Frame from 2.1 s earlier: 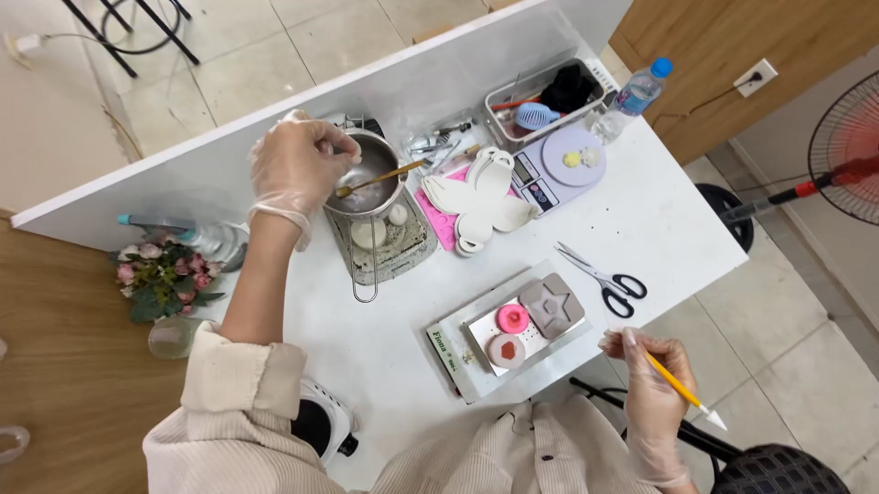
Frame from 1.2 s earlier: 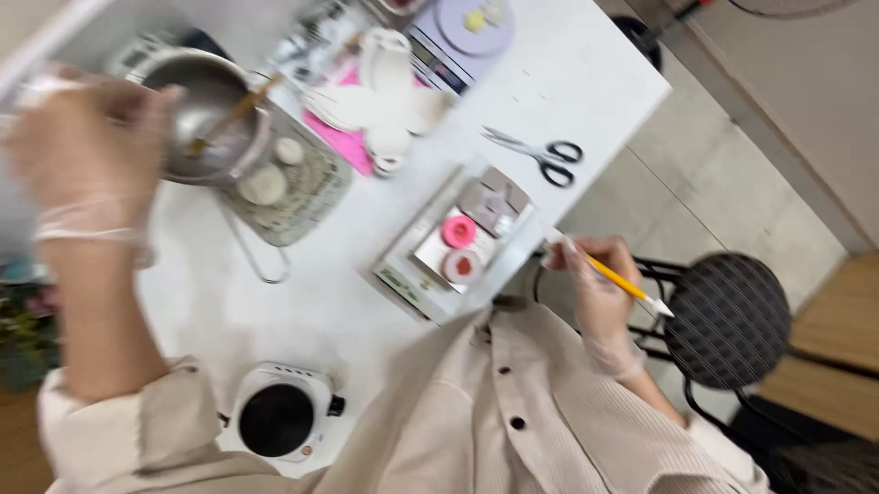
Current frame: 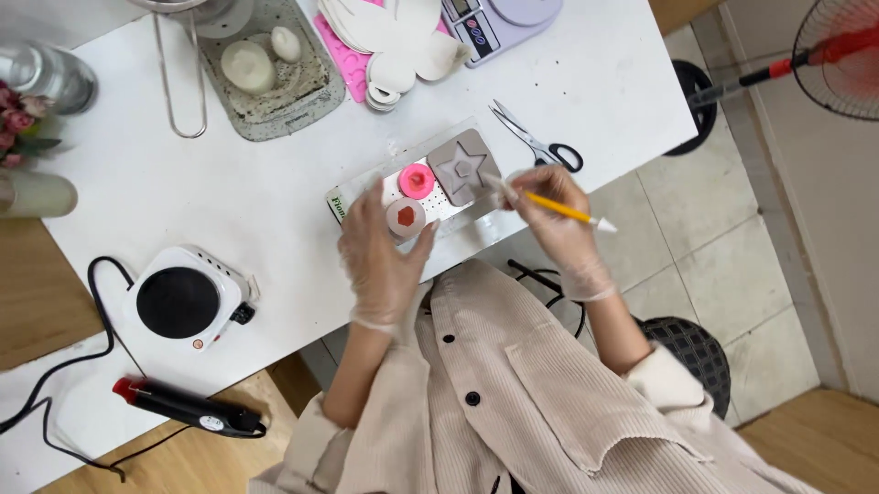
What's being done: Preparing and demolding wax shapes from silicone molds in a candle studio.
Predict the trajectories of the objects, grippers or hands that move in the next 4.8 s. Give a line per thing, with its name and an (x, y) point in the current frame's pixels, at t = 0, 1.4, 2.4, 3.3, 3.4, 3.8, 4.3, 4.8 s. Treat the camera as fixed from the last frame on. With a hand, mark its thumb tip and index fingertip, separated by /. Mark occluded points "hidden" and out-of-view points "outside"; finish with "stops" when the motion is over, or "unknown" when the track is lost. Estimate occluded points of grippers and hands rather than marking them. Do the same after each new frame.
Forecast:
yellow sculpting tool with white tips: (552, 206) (476, 109) stops
left hand: (434, 227)/(375, 178) (443, 187)/(411, 159) (443, 183)/(411, 159) (443, 181)/(416, 164) (441, 181)/(415, 165) (439, 179)/(411, 160) (443, 182)/(423, 176) (444, 181)/(427, 172)
right hand: (511, 190)/(515, 184) (451, 140)/(456, 139) (450, 141)/(455, 142) (450, 138)/(449, 136) (449, 143)/(452, 143) stops

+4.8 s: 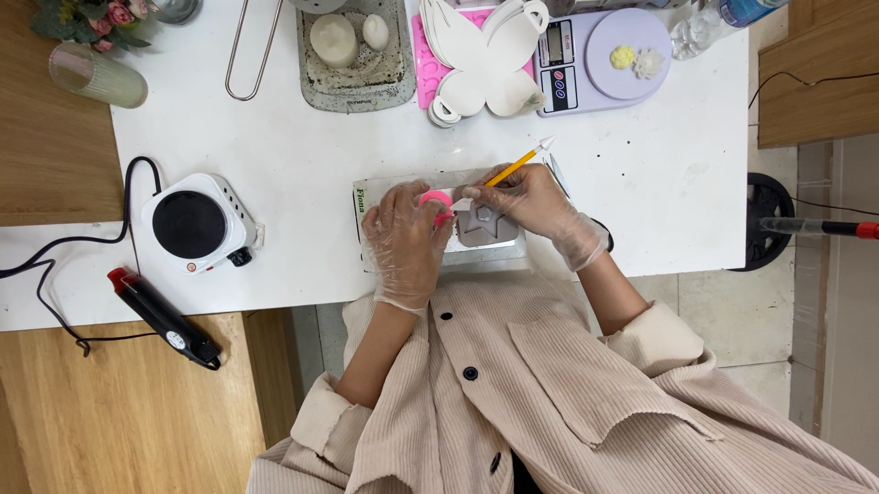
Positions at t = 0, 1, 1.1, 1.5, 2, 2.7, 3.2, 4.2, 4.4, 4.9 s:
yellow sculpting tool with white tips: (505, 172) outside outside outside outside (559, 78) (511, 158) (414, 126) stops
left hand: (452, 222)/(439, 209) (363, 58)/(329, 22) outside outside outside (363, 172)/(330, 128) (420, 237)/(387, 199) (372, 221)/(357, 196) stops
right hand: (474, 194)/(472, 191) outside outside outside outside (515, 101)/(515, 96) (476, 173)/(474, 166) (403, 148)/(415, 155) stops

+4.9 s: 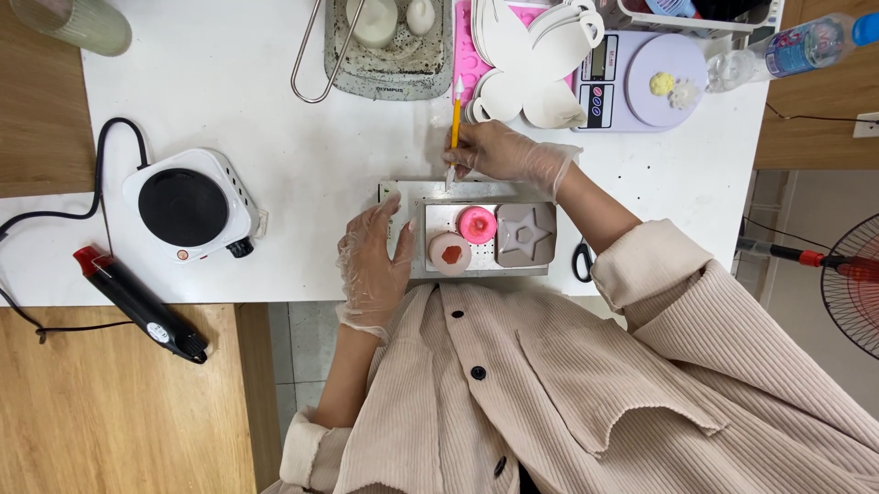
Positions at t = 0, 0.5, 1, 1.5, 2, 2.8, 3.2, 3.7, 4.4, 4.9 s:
yellow sculpting tool with white tips: (455, 132) (472, 130) outside (483, 5) outside outside (703, 75) (663, 281) (724, 450) (777, 377)
left hand: (411, 228)/(395, 198) (412, 224)/(393, 195) (336, 186)/(298, 150) (325, 24)/(365, 44) (340, 28)/(373, 50) (364, 33)/(385, 43) (195, 185)/(231, 181) (381, 202)/(373, 207) (389, 160)/(384, 161) (374, 164)/(376, 162)
right hand: (444, 154)/(452, 158) (460, 147)/(460, 155) outside outside outside outside (664, 53)/(639, 60) (642, 241)/(631, 244) (734, 422)/(706, 399) (782, 344)/(773, 325)

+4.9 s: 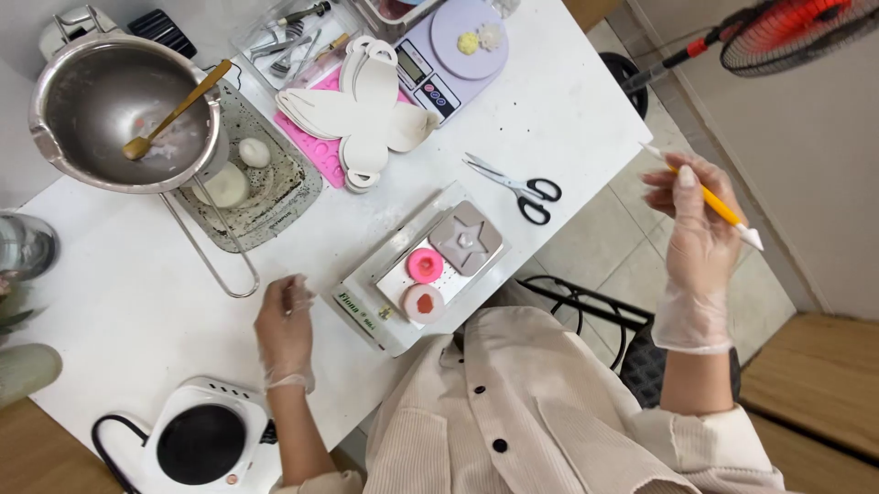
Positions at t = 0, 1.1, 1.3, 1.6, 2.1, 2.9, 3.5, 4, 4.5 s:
yellow sculpting tool with white tips: (707, 196) (594, 44) (512, 119) (478, 149) (480, 153) (489, 151) (514, 40) outside (280, 140)
steel melting pot with wire handle: (126, 113) (126, 113) (126, 113) (126, 113) (126, 113) (126, 113) (126, 113) (126, 113) (119, 79)
left hand: (301, 283)/(303, 280) (415, 347)/(403, 351) (430, 345)/(420, 350) (524, 277)/(505, 279) (505, 193)/(457, 198) (495, 181)/(452, 181) (490, 130)/(441, 98) (182, 212)/(102, 245) (194, 199)/(233, 170)
right hand: (688, 171)/(673, 160) (581, 23)/(550, 45) (507, 98)/(489, 121) (467, 153)/(473, 154) (470, 152)/(480, 153) (481, 151)/(489, 155) (499, 28)/(511, 46) (303, 0)/(312, 6) (246, 144)/(241, 125)

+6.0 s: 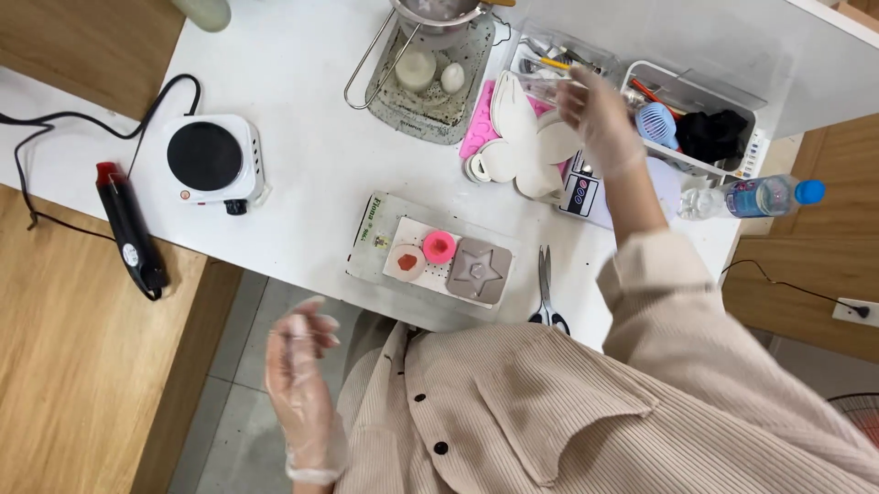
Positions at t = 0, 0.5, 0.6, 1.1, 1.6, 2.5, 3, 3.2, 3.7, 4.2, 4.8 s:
small bright pink round mold: (438, 246) (438, 246) (438, 246) (428, 253) (429, 258) (471, 61) (449, 52) stops
pale round mold with red wax: (407, 262) (407, 262) (407, 262) (407, 262) (407, 262) (407, 262) (407, 262) (407, 262) (409, 261) (406, 263) (418, 195)
right hand: (585, 74)/(565, 77) (457, 318)/(484, 237) (447, 294)/(474, 224) (430, 278)/(431, 229) (436, 279)/(441, 239) (468, 84)/(485, 58) (475, 68)/(488, 42) (501, 145)/(498, 111) (406, 289)/(425, 235) (402, 281)/(419, 236) (423, 218)/(442, 171)

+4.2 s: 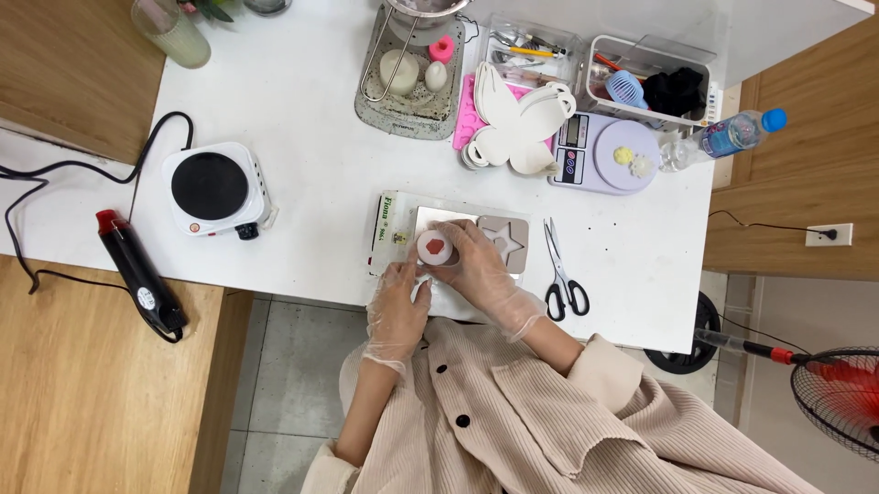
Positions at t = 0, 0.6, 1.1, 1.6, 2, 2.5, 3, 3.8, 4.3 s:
pale round mold with red wax: (434, 247) (446, 176) (437, 104) (420, 103) stops
gray square star mold: (504, 243) (504, 243) (504, 243) (504, 243) (504, 243) (489, 255) (574, 187) (726, 220) (727, 223)
left hand: (427, 286)/(414, 245) (416, 272)/(385, 227) (381, 307)/(351, 279) (380, 319)/(352, 293) (385, 307)/(358, 281) (468, 263)/(444, 233) (514, 168)/(508, 179) (639, 147)/(612, 173) (662, 132)/(649, 164)
right hand: (426, 270)/(436, 223) (440, 204)/(452, 155) (431, 130)/(442, 91) (412, 128)/(426, 90) (427, 123)/(446, 89) (509, 247)/(517, 248) (588, 174)/(582, 169) (795, 159)/(711, 112) (773, 182)/(699, 141)

